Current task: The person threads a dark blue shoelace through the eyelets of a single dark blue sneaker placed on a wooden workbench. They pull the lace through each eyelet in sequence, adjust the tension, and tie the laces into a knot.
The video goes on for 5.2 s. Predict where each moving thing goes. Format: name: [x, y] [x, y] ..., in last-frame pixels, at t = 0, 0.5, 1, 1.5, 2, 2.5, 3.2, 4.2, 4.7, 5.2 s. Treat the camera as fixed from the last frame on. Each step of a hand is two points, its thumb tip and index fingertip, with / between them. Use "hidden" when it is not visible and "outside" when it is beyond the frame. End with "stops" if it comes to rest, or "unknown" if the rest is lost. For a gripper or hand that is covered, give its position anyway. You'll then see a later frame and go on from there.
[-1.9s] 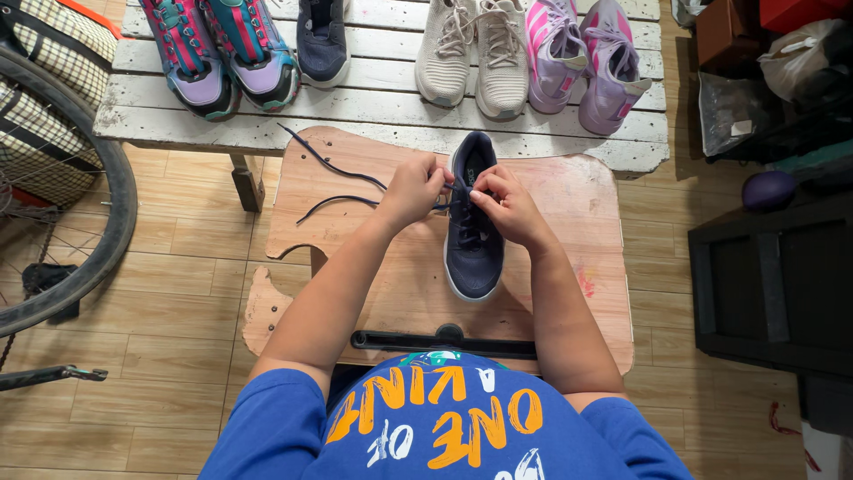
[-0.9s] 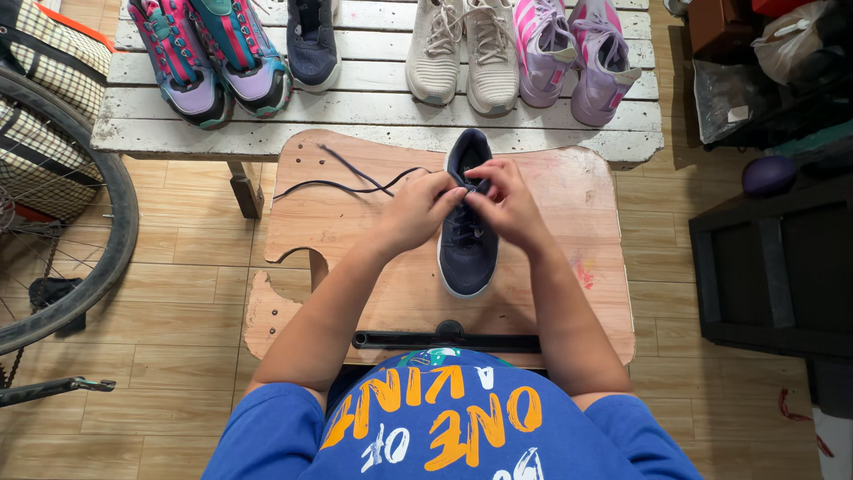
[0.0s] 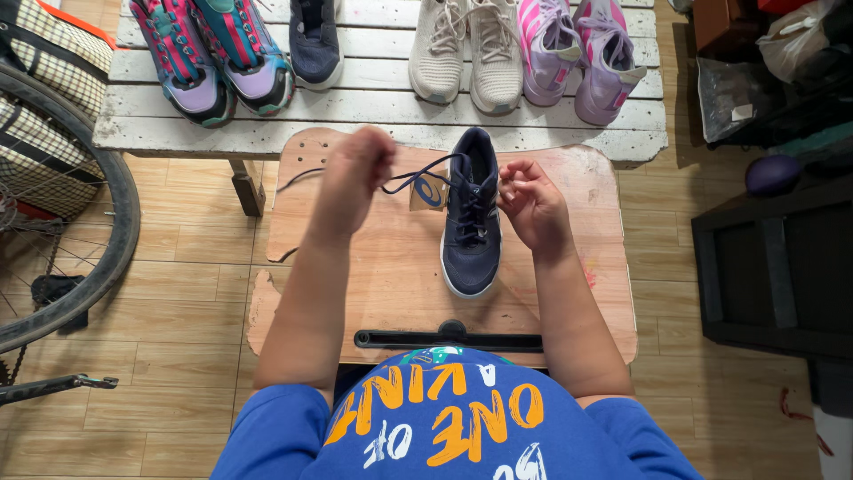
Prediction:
navy sneaker with tag: [471, 217] [470, 227] [472, 229] [472, 229] [470, 229] [469, 230] [475, 221] [478, 218] [482, 221] [488, 226]
dark blue shoelace: [416, 173] [406, 176] [407, 178] [408, 177] [404, 176] [406, 176] [500, 194] [499, 185] [494, 188] [478, 195]
left hand: [374, 136]/[390, 150] [477, 189]/[477, 186] [476, 193]/[475, 193] [476, 193]/[478, 195] [475, 193]/[475, 193] [475, 197]/[478, 192] [488, 153]/[476, 187] [470, 165]/[462, 188] [484, 198]/[478, 191] [457, 202]/[450, 190]
right hand: [520, 184]/[515, 168] [501, 190]/[488, 180] [504, 200]/[493, 194] [500, 196]/[491, 190] [489, 206]/[493, 185] [487, 207]/[494, 195] [589, 176]/[583, 176] [538, 169]/[542, 177] [530, 177]/[528, 182] [504, 181]/[506, 197]

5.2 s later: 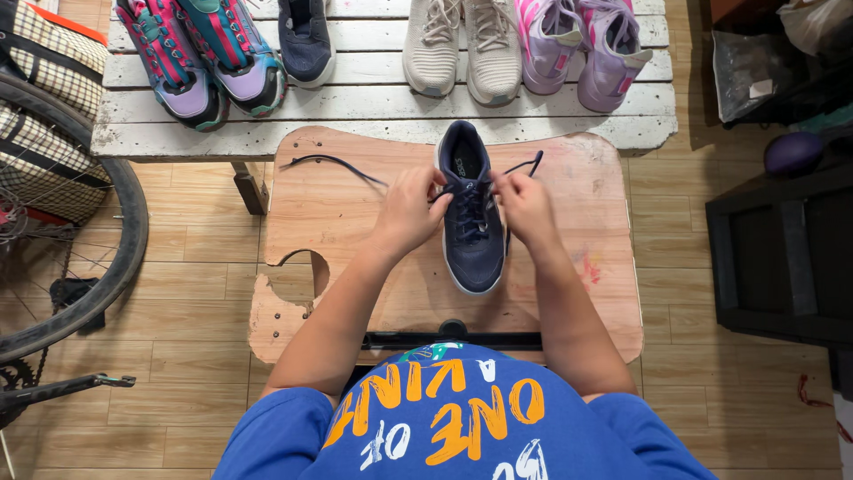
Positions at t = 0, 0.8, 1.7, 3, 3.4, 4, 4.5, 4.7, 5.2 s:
left hand: [447, 198]/[439, 186] [462, 163]/[470, 132] [468, 171]/[462, 175] [433, 183]/[426, 191] [464, 175]/[476, 176] [470, 181]/[472, 168] [474, 188]/[471, 182] [466, 170]/[454, 168] [453, 165]/[446, 172]
right hand: [496, 173]/[499, 189] [459, 179]/[461, 176] [467, 188]/[470, 170] [509, 192]/[513, 195] [510, 157]/[495, 165] [484, 183]/[473, 178] [483, 150]/[476, 155] [489, 149]/[484, 165] [476, 193]/[478, 192]

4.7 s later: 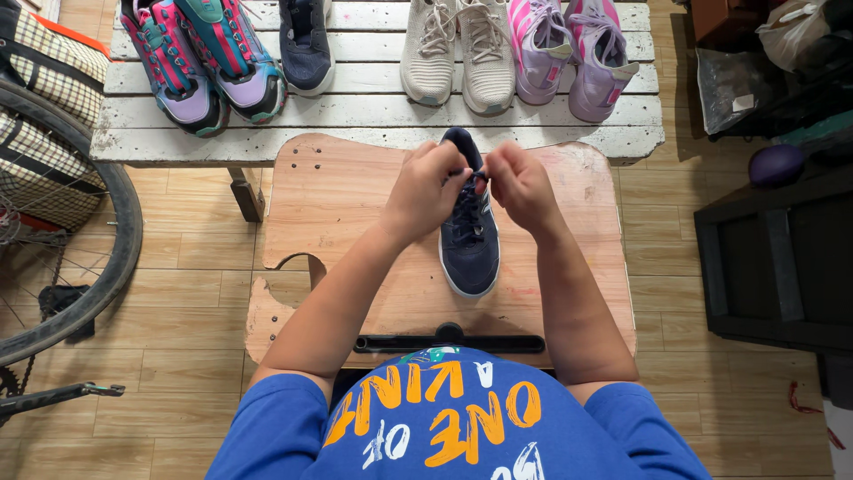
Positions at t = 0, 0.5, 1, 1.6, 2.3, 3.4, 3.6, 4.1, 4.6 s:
navy sneaker with tag: [468, 224] [468, 224] [468, 224] [455, 226] [459, 230] [454, 226] [452, 228] [455, 222] [440, 206]
dark blue shoelace: [473, 181] [463, 181] [458, 190] [451, 200] [452, 216] stops
left hand: [468, 173]/[457, 170] [455, 169]/[447, 175] [416, 172]/[410, 178] [453, 171]/[455, 168] [456, 184]/[458, 187] [452, 184]/[447, 181] [463, 213]/[455, 165] [472, 248]/[450, 151] [449, 212]/[433, 158]
right hand: [491, 153]/[485, 169] [477, 195]/[479, 195] [508, 185]/[515, 201] [473, 175]/[467, 178] [500, 169]/[483, 157] [460, 190]/[457, 185] [461, 188]/[466, 186] [463, 183]/[469, 183] [458, 142]/[455, 147]

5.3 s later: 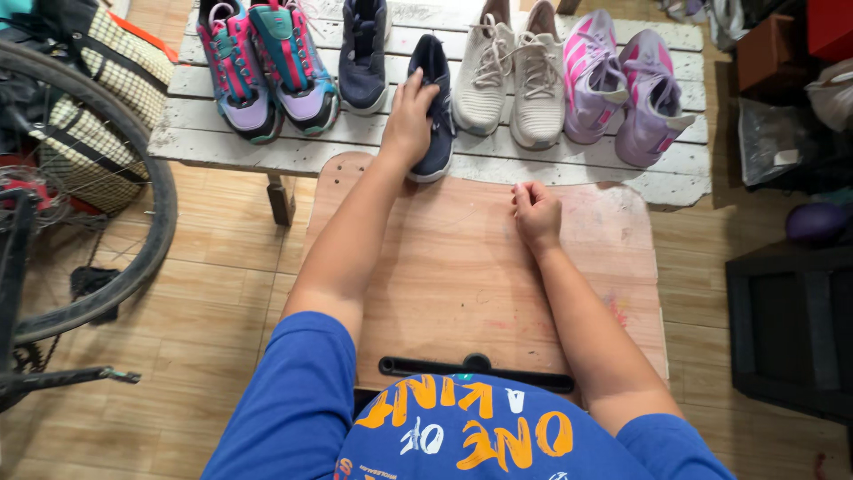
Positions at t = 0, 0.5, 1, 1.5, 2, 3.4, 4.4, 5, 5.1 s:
navy sneaker with tag: [432, 109] [435, 67] stops
navy sneaker: [363, 56] [363, 56] [363, 56] [356, 42] [444, 124] [515, 188] stops
dark blue shoelace: hidden hidden hidden hidden hidden [510, 182] [570, 215] [535, 217] [534, 214]
left hand: [430, 119]/[438, 87] [444, 137]/[407, 89] [423, 84]/[384, 55] [385, 86]/[349, 54] [437, 204]/[403, 160] [520, 211]/[511, 172] [481, 225]/[479, 217] [505, 241]/[513, 235] [510, 240]/[518, 230]
right hand: [517, 184]/[513, 193] [514, 185]/[512, 194] [515, 183]/[512, 192] [513, 183]/[509, 193] [512, 180]/[509, 185] [537, 198]/[527, 192] [667, 206]/[668, 197] [520, 254]/[513, 236] [518, 247]/[506, 240]

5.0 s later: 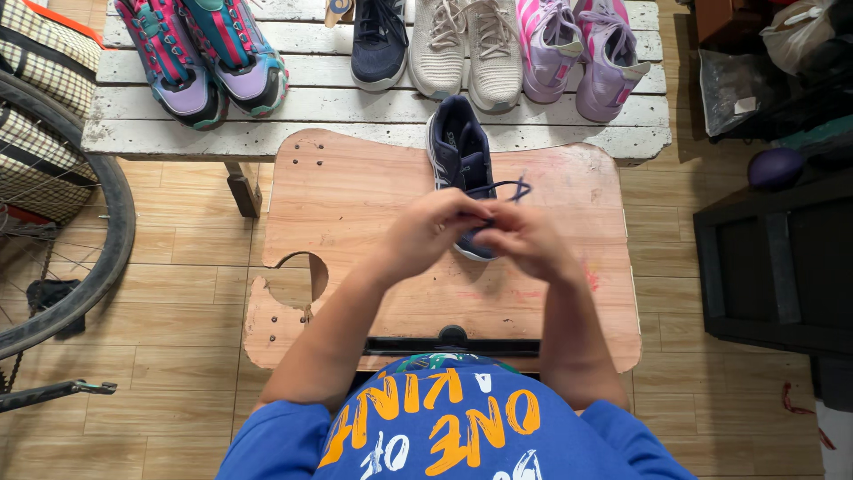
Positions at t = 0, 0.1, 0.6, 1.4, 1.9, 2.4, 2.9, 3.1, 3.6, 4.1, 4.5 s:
dark blue shoelace: [500, 191] [499, 188] [552, 177] [547, 166] [556, 160] [551, 156] [549, 158] [549, 157] [549, 160] stops
left hand: [470, 220]/[477, 213] [475, 218]/[482, 207] [368, 173]/[371, 158] [446, 195]/[453, 183] [496, 203]/[488, 193] [483, 202]/[486, 197] [484, 206]/[482, 200] [485, 208]/[485, 199] [481, 203]/[478, 200] [403, 145]/[403, 151] [470, 190]/[469, 188]
right hand: [490, 230]/[482, 211] [487, 223]/[475, 216] [651, 168]/[633, 190] [551, 183]/[551, 180] [497, 210]/[493, 196] [518, 204]/[508, 193] [506, 205]/[506, 202] [505, 207]/[504, 201] [496, 204]/[489, 184] [492, 200]/[489, 187] [481, 191]/[494, 166]

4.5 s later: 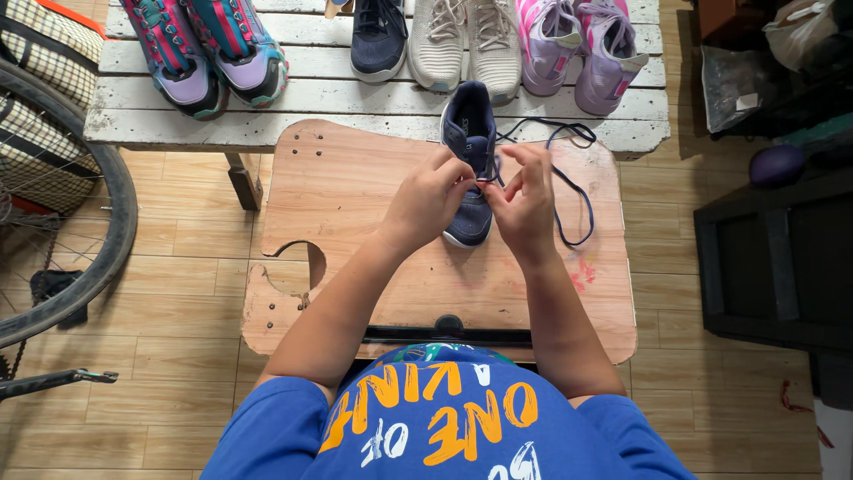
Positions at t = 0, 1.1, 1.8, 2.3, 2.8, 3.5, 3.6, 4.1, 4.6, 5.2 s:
dark blue shoelace: [549, 157] [555, 157] [529, 161] [554, 159] [556, 157] stops
left hand: [470, 182]/[469, 179] [458, 179]/[452, 176] [460, 182]/[453, 179] [458, 183]/[457, 180] [462, 183]/[457, 179] [461, 207]/[456, 200] [461, 207]/[456, 201] [465, 207]/[460, 200] [448, 192]/[446, 196] [415, 165]/[426, 144]
right hand: [481, 183]/[494, 158] [476, 187]/[471, 186] [550, 142]/[554, 141] [470, 193]/[468, 191] [471, 194]/[469, 192] [476, 199]/[470, 192] [474, 198]/[470, 192] [477, 200]/[473, 196] [478, 175]/[471, 169] [464, 175]/[463, 171]

